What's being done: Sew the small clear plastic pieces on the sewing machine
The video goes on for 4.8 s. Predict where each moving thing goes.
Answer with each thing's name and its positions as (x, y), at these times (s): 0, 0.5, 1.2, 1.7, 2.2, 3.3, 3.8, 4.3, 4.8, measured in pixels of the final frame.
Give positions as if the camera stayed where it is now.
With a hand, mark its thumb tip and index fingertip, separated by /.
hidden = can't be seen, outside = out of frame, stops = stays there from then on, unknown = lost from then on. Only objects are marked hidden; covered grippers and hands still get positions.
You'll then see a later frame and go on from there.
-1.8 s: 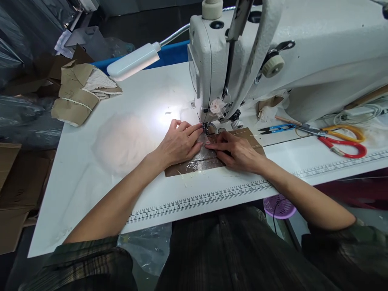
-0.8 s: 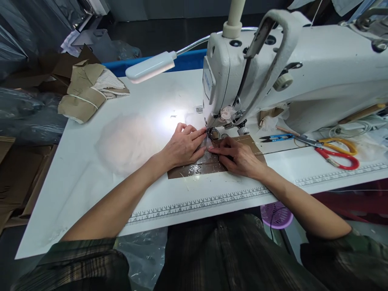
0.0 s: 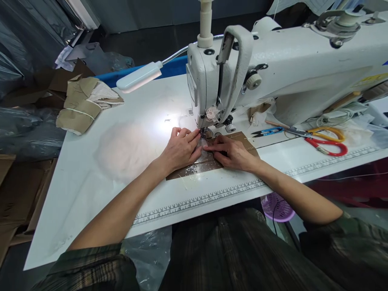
clear plastic piece: (198, 150) (197, 146) (198, 144) (199, 145) (199, 144) (196, 139) (194, 135) (193, 133) (190, 128)
left hand: (201, 148)/(203, 138) (198, 147)/(200, 146) (201, 155)/(202, 156) (201, 155)/(202, 156) (202, 155)/(204, 156) (200, 161)/(203, 155) (201, 158)/(203, 149) (203, 155)/(202, 144) (204, 155)/(203, 139)
right hand: (214, 153)/(203, 151) (215, 153)/(203, 151) (215, 151)/(204, 145) (215, 151)/(203, 146) (216, 152)/(202, 148) (213, 152)/(202, 145) (211, 149)/(203, 144) (212, 149)/(204, 143) (218, 131)/(223, 142)

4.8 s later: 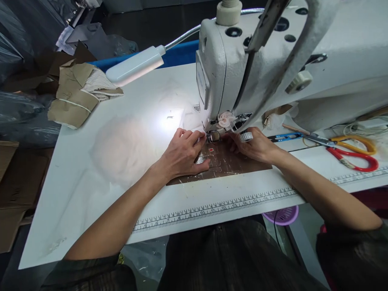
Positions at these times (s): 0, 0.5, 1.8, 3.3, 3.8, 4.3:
clear plastic piece: hidden hidden hidden hidden (123, 164) (196, 166)
left hand: (210, 160)/(210, 142) (207, 154)/(208, 139) (211, 153)/(206, 133) (91, 158)/(94, 146) (111, 163)/(114, 163) (198, 156)/(200, 152)
right hand: (228, 135)/(232, 148) (233, 141)/(228, 136) (235, 146)/(228, 139) unknown

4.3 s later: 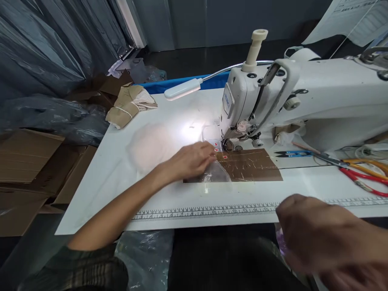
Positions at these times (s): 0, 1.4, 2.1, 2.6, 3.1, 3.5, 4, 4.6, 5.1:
clear plastic piece: (212, 166) (212, 165) (214, 163) (218, 165) (223, 168) (218, 171) (219, 173) (215, 170) (214, 170)
blue thread snips: (293, 154) (293, 154) (293, 154) (293, 154) (293, 154) (290, 153) (285, 166) (234, 170) (232, 170)
left hand: (215, 156)/(216, 155) (213, 157)/(205, 147) (219, 158)/(213, 147) (224, 161)/(217, 145) (232, 167)/(222, 145) (230, 173)/(223, 148) (231, 175)/(226, 151) (226, 172)/(223, 150) (226, 171)/(222, 150)
right hand: (289, 243)/(275, 255) (231, 169)/(223, 167) (222, 165)/(223, 167) (223, 159)/(218, 158) (227, 157)/(228, 159) (283, 159)/(277, 152) (290, 169)/(287, 171) (234, 168)/(233, 175) (230, 166)/(232, 176)

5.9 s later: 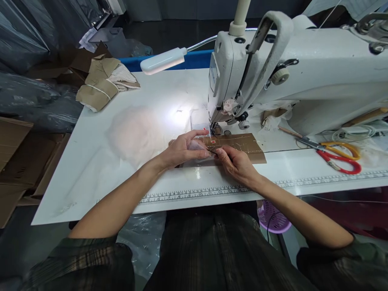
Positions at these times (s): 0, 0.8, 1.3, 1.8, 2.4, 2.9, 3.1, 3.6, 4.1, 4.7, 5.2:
clear plastic piece: (199, 154) (204, 151) (205, 198) (198, 144) (208, 147) (206, 149) (205, 154) (208, 151) stops
blue thread snips: (218, 153) (263, 143) stops
left hand: (212, 156)/(210, 134) (195, 152)/(195, 128) (198, 153)/(202, 133) (194, 120)/(195, 115) (209, 155)/(209, 137) (214, 157)/(209, 138) (211, 153)/(216, 141) (212, 151)/(210, 150) (209, 153)/(210, 154) stops
right hand: (215, 151)/(217, 161) (226, 158)/(221, 145) (218, 189)/(206, 187) (216, 141)/(215, 145) (217, 139)/(217, 144) (218, 148)/(217, 147) (216, 152)/(212, 148) (221, 147)/(211, 140) (219, 149)/(208, 144) (220, 150)/(209, 144) (223, 150)/(211, 144)

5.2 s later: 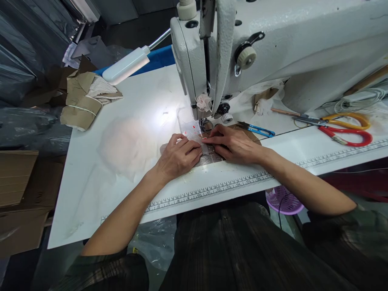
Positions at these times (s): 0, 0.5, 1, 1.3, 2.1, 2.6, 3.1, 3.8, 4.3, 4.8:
clear plastic piece: (201, 151) (200, 154) (197, 152) (198, 152) (196, 146) (197, 145) (197, 143) (196, 139) (197, 138) (194, 131)
left hand: (200, 152)/(201, 154) (200, 153)/(200, 156) (195, 144)/(197, 142) (198, 147)/(201, 141) (200, 143)/(201, 133) (198, 140)/(201, 131) (199, 140)/(201, 131) (198, 148)/(201, 147) (198, 149)/(202, 151) (198, 151)/(204, 149)
right hand: (216, 146)/(202, 142) (216, 153)/(204, 152) (216, 153)/(204, 153) (215, 154)/(204, 152) (214, 148)/(205, 144) (214, 147)/(204, 142) stops

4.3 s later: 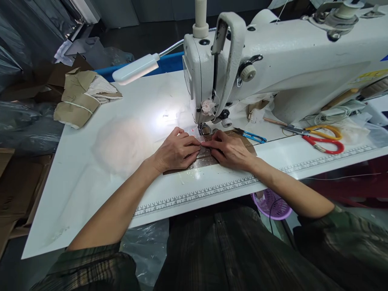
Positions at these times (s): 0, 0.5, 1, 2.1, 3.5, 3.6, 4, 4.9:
clear plastic piece: (196, 141) (194, 135) (191, 130) (186, 124) (185, 126) (185, 125) (171, 106) (168, 104)
left hand: (197, 152)/(200, 153) (197, 153)/(202, 151) (198, 152)/(200, 147) (202, 149)/(197, 133) (185, 129)/(188, 126) (186, 129)/(189, 125) (171, 104)/(180, 105) (168, 101)/(170, 110)
right hand: (211, 149)/(201, 145) (211, 149)/(201, 144) (210, 147)/(201, 141) (215, 127)/(217, 138) (222, 139)/(217, 135) (222, 138)/(217, 136) (222, 139)/(218, 139) (220, 139)/(217, 144)

